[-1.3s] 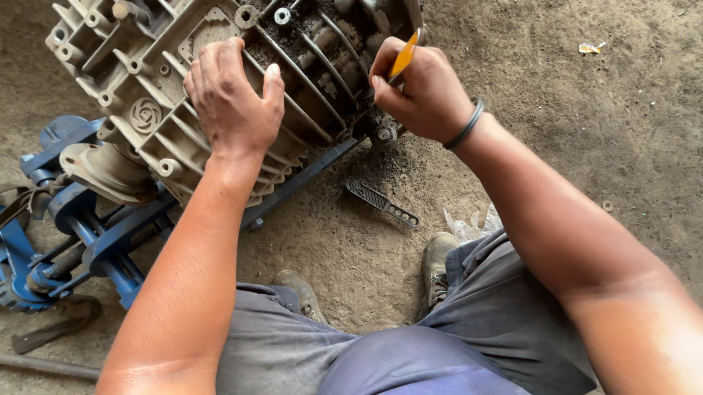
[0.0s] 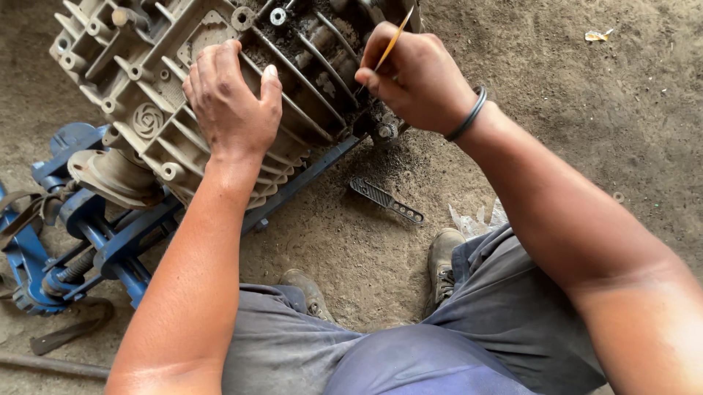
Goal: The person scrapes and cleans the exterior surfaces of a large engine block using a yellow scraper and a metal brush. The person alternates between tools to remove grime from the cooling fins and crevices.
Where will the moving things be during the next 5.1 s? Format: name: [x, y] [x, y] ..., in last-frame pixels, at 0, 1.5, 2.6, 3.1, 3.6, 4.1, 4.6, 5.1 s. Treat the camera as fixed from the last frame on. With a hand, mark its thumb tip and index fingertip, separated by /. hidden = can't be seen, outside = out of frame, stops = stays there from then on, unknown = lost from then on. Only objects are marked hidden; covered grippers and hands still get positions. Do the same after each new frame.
yellow hacksaw blade scraper: [388, 50] [402, 50] [373, 27] [384, 53] [399, 72] [402, 36] [413, 36] [426, 42]
right hand: [359, 74]/[375, 66] [362, 76]/[376, 73] [351, 36]/[364, 38] [359, 86]/[363, 85] [371, 93]/[370, 85] [375, 64]/[390, 84] [379, 61]/[384, 83] [386, 59]/[386, 78]

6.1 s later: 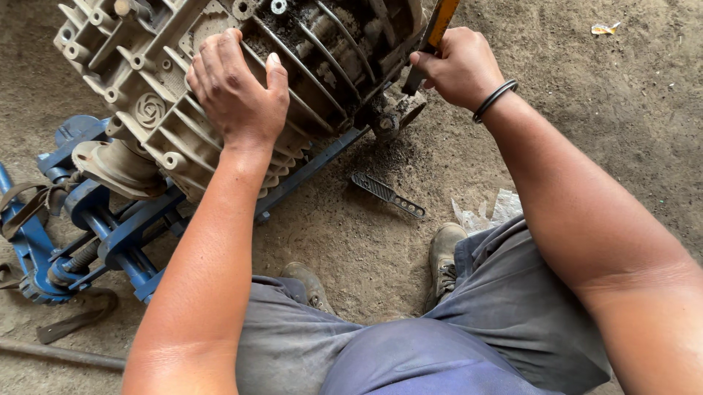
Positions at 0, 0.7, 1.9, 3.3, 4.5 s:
yellow hacksaw blade scraper: [435, 31] [418, 36] [386, 26] [436, 35] [401, 72]
right hand: [414, 54]/[417, 65] [395, 66]/[394, 72] [373, 54]/[392, 74] [412, 47]/[405, 64] [381, 83]/[372, 78]

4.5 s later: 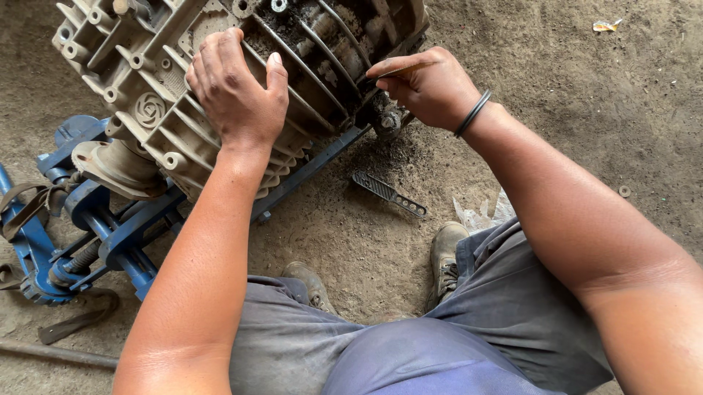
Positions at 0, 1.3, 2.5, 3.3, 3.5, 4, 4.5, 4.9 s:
yellow hacksaw blade scraper: [400, 70] [425, 49] [400, 54] [408, 54] [389, 50] [386, 61] [379, 38] [382, 48]
right hand: [380, 82]/[371, 77] [385, 64]/[382, 67] [380, 66]/[381, 75] [367, 72]/[371, 77] [364, 77]/[373, 84] [357, 85]/[367, 80] [362, 72]/[376, 83] [371, 68]/[389, 83]

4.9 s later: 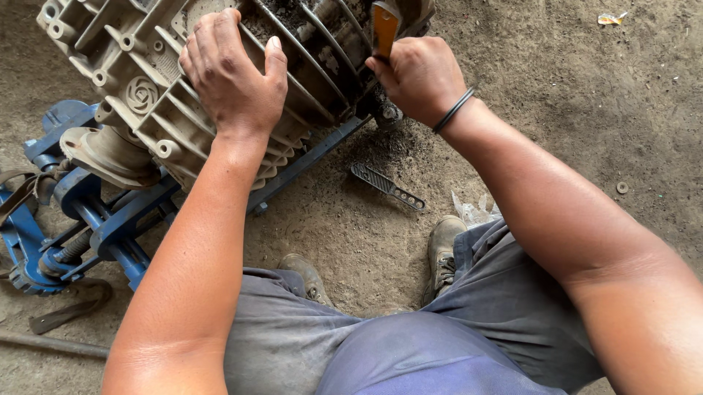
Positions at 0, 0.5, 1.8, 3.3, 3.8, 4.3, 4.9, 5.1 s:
yellow hacksaw blade scraper: [383, 35] [401, 24] [396, 24] [392, 25] [399, 20] [397, 22] [403, 24] [409, 21]
right hand: [372, 56]/[390, 73] [376, 44]/[377, 66] [372, 52]/[389, 77] [366, 61]/[372, 73] [373, 58]/[379, 73] [372, 60]/[375, 74] [378, 57]/[382, 78] [380, 54]/[381, 72]

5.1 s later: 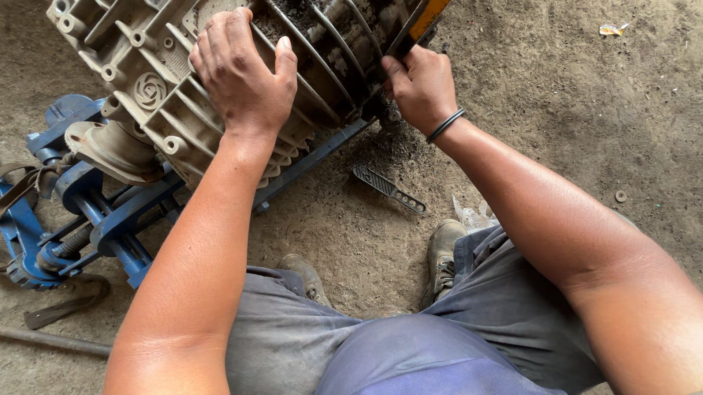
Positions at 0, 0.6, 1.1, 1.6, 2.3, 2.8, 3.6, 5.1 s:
yellow hacksaw blade scraper: [417, 25] [400, 27] [425, 28] [418, 26] [429, 31] [441, 37] [424, 25] [445, 88]
right hand: [387, 57]/[388, 74] [383, 61]/[390, 76] [384, 62]/[385, 83] [385, 57]/[384, 77] [387, 61]/[390, 86] [389, 64]/[386, 87] [388, 58]/[389, 72] [407, 53]/[404, 48]

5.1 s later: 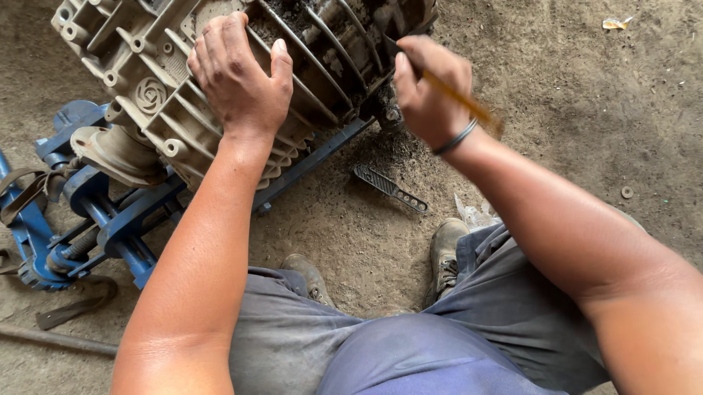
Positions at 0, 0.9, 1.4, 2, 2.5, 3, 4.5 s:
yellow hacksaw blade scraper: [442, 87] [444, 42] [454, 33] [433, 55] [427, 91] [438, 122] [438, 132]
right hand: [403, 53]/[400, 48] [401, 58]/[398, 93] [408, 54]/[406, 75] [387, 73]/[387, 71] [385, 87]/[383, 81] [397, 91]/[395, 93] [393, 97]/[399, 95]

